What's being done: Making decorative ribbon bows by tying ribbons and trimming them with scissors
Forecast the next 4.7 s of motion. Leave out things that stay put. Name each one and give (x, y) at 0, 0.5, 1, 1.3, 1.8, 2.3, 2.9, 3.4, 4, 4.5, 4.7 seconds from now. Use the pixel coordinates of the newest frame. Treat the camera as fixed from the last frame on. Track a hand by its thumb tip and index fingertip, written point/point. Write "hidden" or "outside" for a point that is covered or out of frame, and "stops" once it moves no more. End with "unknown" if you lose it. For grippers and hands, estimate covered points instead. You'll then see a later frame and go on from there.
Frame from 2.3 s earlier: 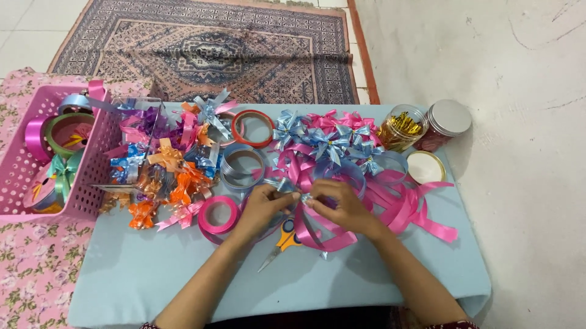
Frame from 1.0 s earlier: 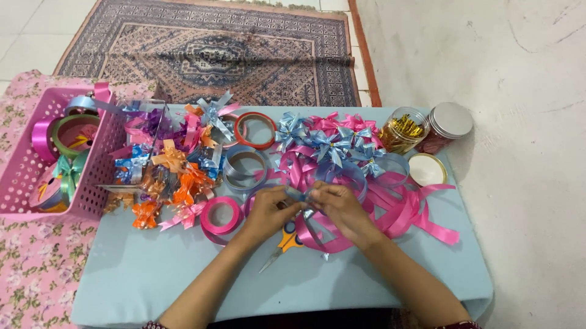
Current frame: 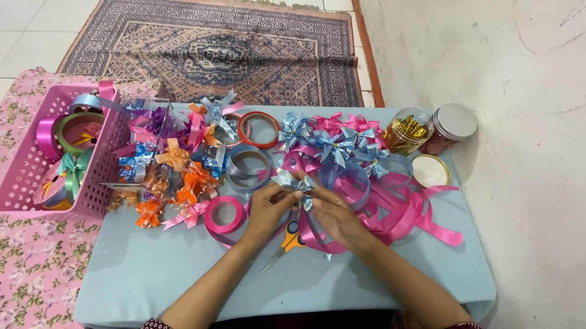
light blue ribbon bow: (300, 186) (314, 186) (309, 192) (305, 193) (303, 190) (305, 191) (308, 193) (312, 189) stops
left hand: (302, 195)/(299, 195) (298, 187)/(282, 171) (307, 199)/(302, 170) (303, 199)/(303, 183) (303, 198)/(291, 172) (305, 200)/(294, 175) (308, 203)/(302, 190) (310, 206)/(307, 198) (305, 201)/(300, 195) (301, 202)/(295, 194) (296, 198)/(293, 195)
right hand: (313, 203)/(305, 185) (313, 193)/(308, 184) (308, 198)/(303, 202) (309, 197)/(304, 194) (306, 202)/(313, 186) (309, 201)/(315, 184) (316, 196)/(328, 184) stops

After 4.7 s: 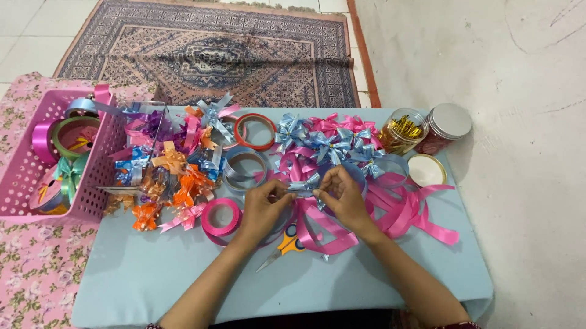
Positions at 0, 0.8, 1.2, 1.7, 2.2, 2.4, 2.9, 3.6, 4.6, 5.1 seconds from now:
left hand: (294, 198)/(291, 195) (292, 193)/(289, 189) (289, 186)/(291, 182) (289, 187)/(289, 188) (298, 192)/(289, 187) (301, 198)/(296, 187) (297, 194)/(297, 189) (305, 200)/(302, 194) (307, 201)/(292, 169) (305, 198)/(296, 178)
right hand: (314, 193)/(324, 184) (313, 191)/(325, 183) (310, 195)/(322, 186) (309, 195)/(321, 186) (310, 197)/(323, 184) (306, 201)/(317, 188) (312, 195)/(324, 188) (320, 187)/(340, 189) (312, 192)/(329, 192) (308, 195)/(325, 195)

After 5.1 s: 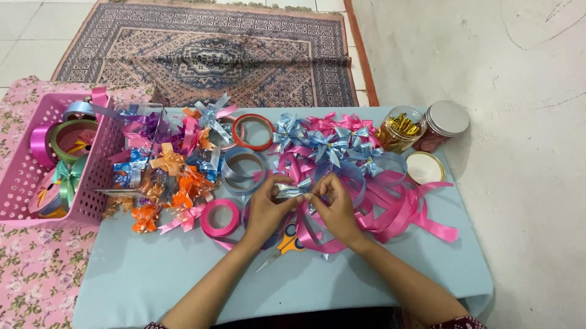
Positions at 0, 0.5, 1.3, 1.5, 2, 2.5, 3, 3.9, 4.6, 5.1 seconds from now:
light blue ribbon bow: (297, 190) (298, 190) (302, 188) (308, 184) (300, 191) (295, 194) (302, 196) (299, 197) (301, 200) (302, 201)
left hand: (302, 199)/(293, 179) (301, 204)/(295, 193) (288, 195)/(290, 191) (272, 180)/(277, 176) (293, 191)/(291, 186) (301, 198)/(296, 188) (303, 208)/(303, 194) (305, 202)/(300, 194) (298, 204)/(299, 200) (297, 201)/(298, 199)
right hand: (305, 196)/(322, 196) (309, 195)/(325, 195) (311, 192)/(326, 191) (319, 188)/(333, 187) (308, 196)/(313, 179) (301, 207)/(298, 180) (308, 198)/(305, 181) (307, 198)/(305, 190) (305, 203)/(307, 201) (304, 207)/(309, 210)

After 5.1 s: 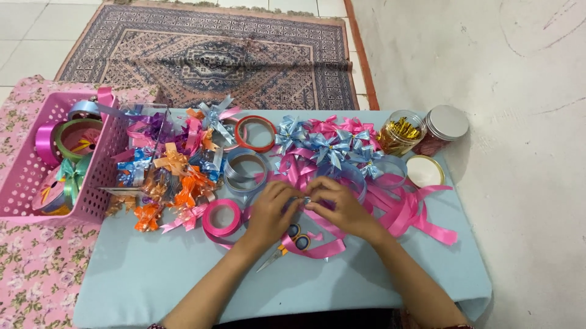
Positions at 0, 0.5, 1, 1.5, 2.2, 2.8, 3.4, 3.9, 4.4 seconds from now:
light blue ribbon bow: (306, 200) (311, 228) (311, 254) (282, 187) (287, 191) (290, 190) (302, 194) (301, 197) (301, 201)
left hand: (301, 200)/(302, 198) (310, 225)/(313, 220) (315, 256)/(317, 250) (282, 184)/(278, 179) (282, 192)/(284, 185) (290, 188)/(289, 187) (300, 198)/(294, 199) (302, 200)/(296, 204) (305, 206)/(299, 207)
right hand: (308, 206)/(312, 209) (311, 209)/(330, 219) (299, 236)/(320, 242) (319, 176)/(315, 177) (292, 208)/(289, 199) (297, 203)/(294, 197) (305, 196)/(307, 191) (309, 200)/(308, 191) (303, 199)/(302, 194)

